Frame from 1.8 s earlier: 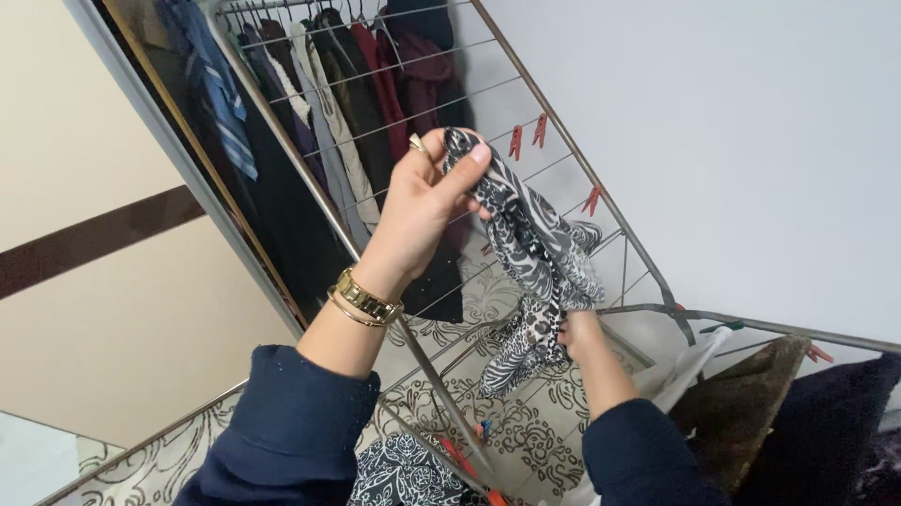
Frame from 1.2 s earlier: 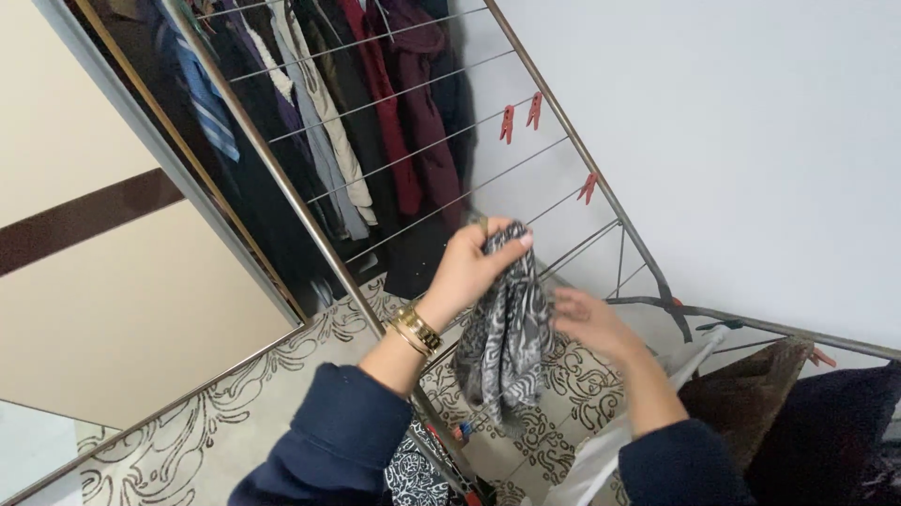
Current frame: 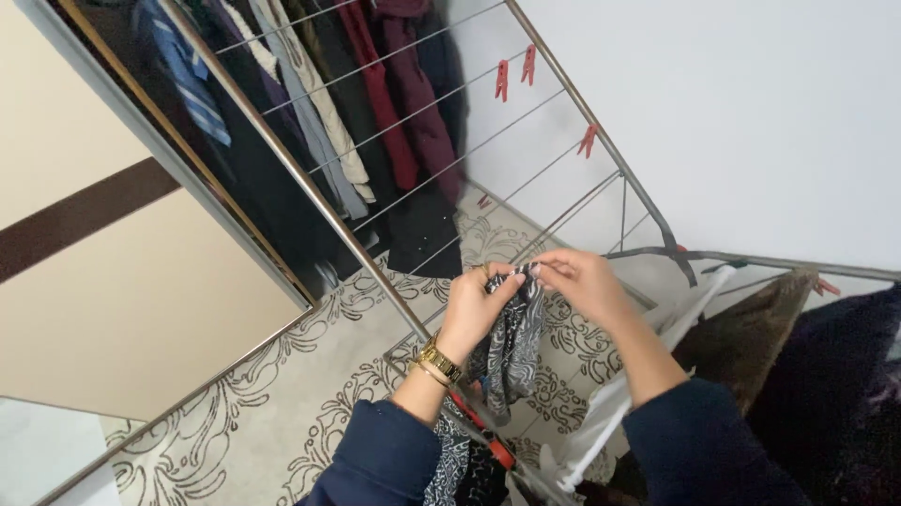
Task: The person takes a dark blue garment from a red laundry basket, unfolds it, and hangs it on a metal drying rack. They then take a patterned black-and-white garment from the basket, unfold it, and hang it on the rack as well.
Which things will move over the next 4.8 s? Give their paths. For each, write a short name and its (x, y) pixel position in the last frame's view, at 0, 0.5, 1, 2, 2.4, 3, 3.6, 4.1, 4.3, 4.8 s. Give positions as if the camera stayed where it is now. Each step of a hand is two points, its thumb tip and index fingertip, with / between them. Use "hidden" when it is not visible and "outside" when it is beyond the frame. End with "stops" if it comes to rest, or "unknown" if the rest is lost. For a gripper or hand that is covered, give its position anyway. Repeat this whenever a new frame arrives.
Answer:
black-and-white animal-print garment: (511, 335) (518, 321) (544, 290) (578, 248) (608, 271) (662, 324) (621, 348) (601, 334) (585, 326) (577, 322)
left hand: (523, 281)/(520, 274) (450, 316)/(452, 283) (436, 333)/(440, 305) (478, 292)/(480, 284) (518, 326)/(521, 314) (622, 469)/(638, 467) (619, 505)/(628, 500) (550, 431)/(553, 419) (535, 405)/(537, 398) (512, 397)/(520, 391)
right hand: (538, 272)/(537, 263) (604, 216)/(604, 197) (665, 163)/(661, 150) (704, 117)/(703, 108) (785, 125)/(774, 120) (869, 199)/(846, 204) (798, 286)/(804, 295) (729, 253)/(727, 255) (696, 243)/(692, 247) (660, 261)/(654, 266)

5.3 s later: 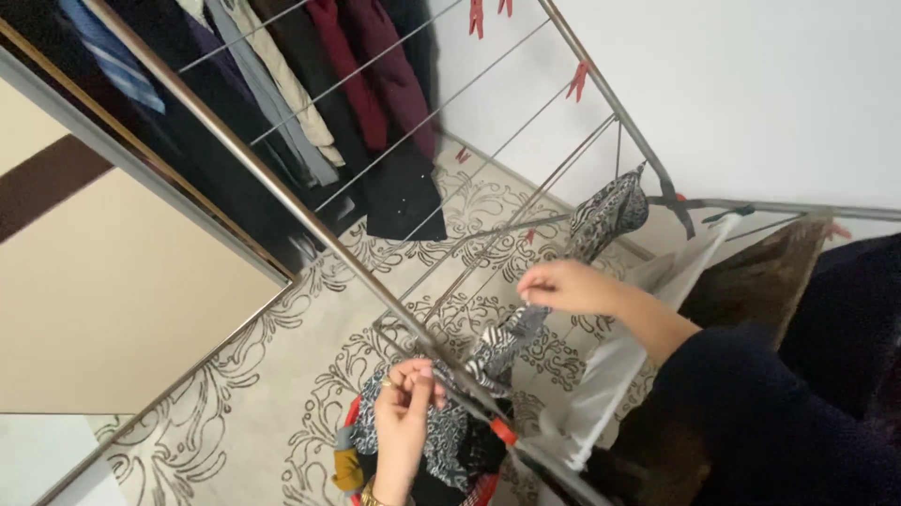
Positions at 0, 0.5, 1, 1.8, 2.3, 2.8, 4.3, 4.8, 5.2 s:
black-and-white animal-print garment: (549, 274) (553, 292) (552, 296) (553, 290) (551, 308) (549, 314) (534, 318) (539, 312) (540, 306)
left hand: (425, 374)/(432, 368) (410, 403)/(419, 398) (417, 459)/(423, 449) (424, 448)/(431, 441) (434, 362)/(461, 353) (444, 344)/(462, 325) (553, 430)/(558, 417) (448, 403)/(459, 405) (423, 397)/(433, 405)
right hand: (528, 298)/(518, 300) (447, 346)/(491, 340) (444, 362)/(483, 365) (485, 319)/(478, 322) (524, 320)/(517, 311) (544, 345)/(529, 353) (566, 412)/(578, 389) (632, 374)/(628, 357) (595, 362)/(604, 353)

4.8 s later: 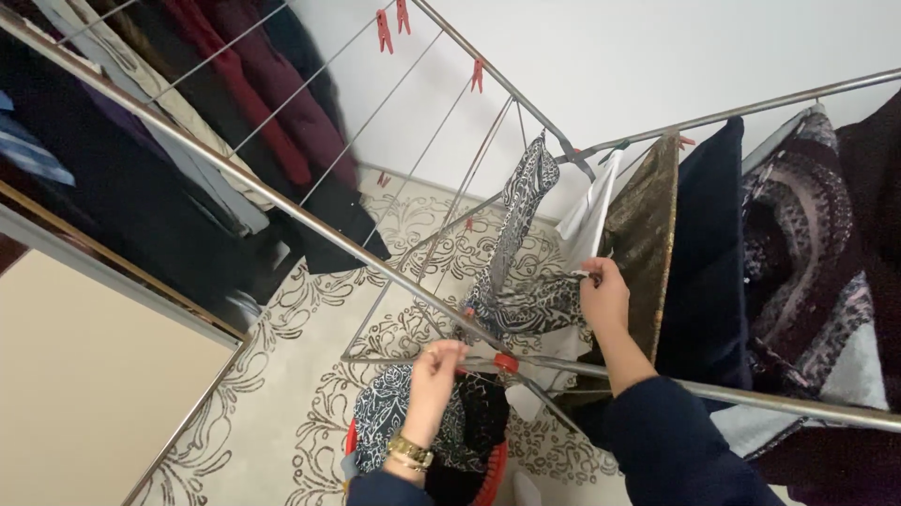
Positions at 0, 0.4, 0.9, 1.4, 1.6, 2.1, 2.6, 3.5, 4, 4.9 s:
black-and-white animal-print garment: (504, 260) (501, 260) (503, 249) (502, 245) (502, 245) (499, 242) (505, 231) (527, 177) (527, 168) (547, 176)
left hand: (456, 350)/(466, 350) (433, 353)/(443, 358) (435, 357)/(447, 359) (406, 375)/(417, 375) (414, 370)/(424, 372) (418, 359)/(429, 359) (460, 293)/(473, 296) (531, 155)/(537, 161) (525, 191)/(529, 169) (523, 203)/(524, 183)
right hand: (590, 278)/(583, 267) (559, 285)/(563, 279) (478, 312)/(487, 303) (481, 298)/(486, 294) (471, 300)/(472, 299) (469, 308)/(473, 311) (539, 200)/(543, 202) (549, 150)/(547, 149) (544, 153)/(541, 151) (589, 111)/(586, 113)

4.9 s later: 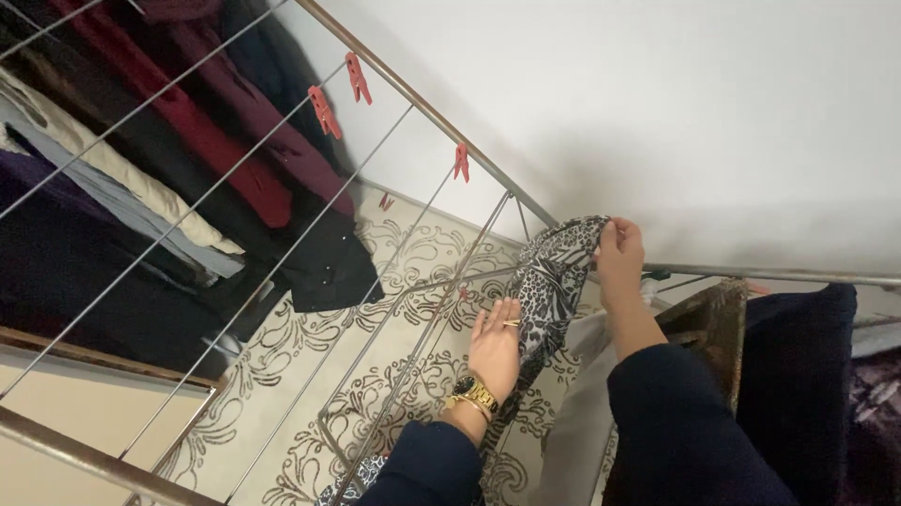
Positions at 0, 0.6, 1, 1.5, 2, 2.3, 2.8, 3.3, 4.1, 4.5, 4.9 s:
black-and-white animal-print garment: (546, 302) (561, 317) (562, 311) (523, 314) (555, 315) (544, 325) (522, 317) (513, 315) (511, 326) (501, 330) (487, 372)
left hand: (513, 331)/(516, 303) (524, 248)/(541, 245) (528, 260)/(551, 258) (575, 307)/(586, 298) (538, 334)/(540, 325) (525, 357)/(512, 355) (520, 369)/(498, 328) (516, 382)/(488, 342) (516, 390)/(482, 347) (524, 406)/(494, 374) outside/(478, 432)
right hand: (611, 227)/(609, 224) (609, 271)/(606, 262) (600, 289)/(599, 281) (596, 284)/(591, 297) (602, 292)/(631, 298) (608, 292)/(616, 292) (567, 282)/(569, 268) (541, 283)/(534, 288) (544, 225)/(553, 244) (532, 251)/(531, 250) (514, 268)/(528, 246)

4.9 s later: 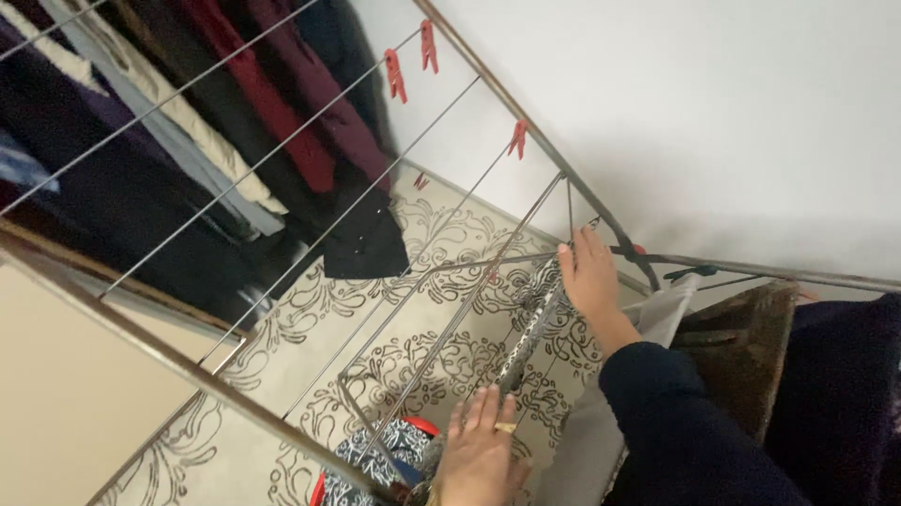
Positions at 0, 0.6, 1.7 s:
black-and-white animal-print garment: (524, 344) (505, 354) (506, 389)
left hand: (531, 469)/(511, 398) (472, 505)/(458, 458) outside
right hand: (561, 249)/(575, 229) (554, 276)/(564, 250) (573, 303)/(577, 298)

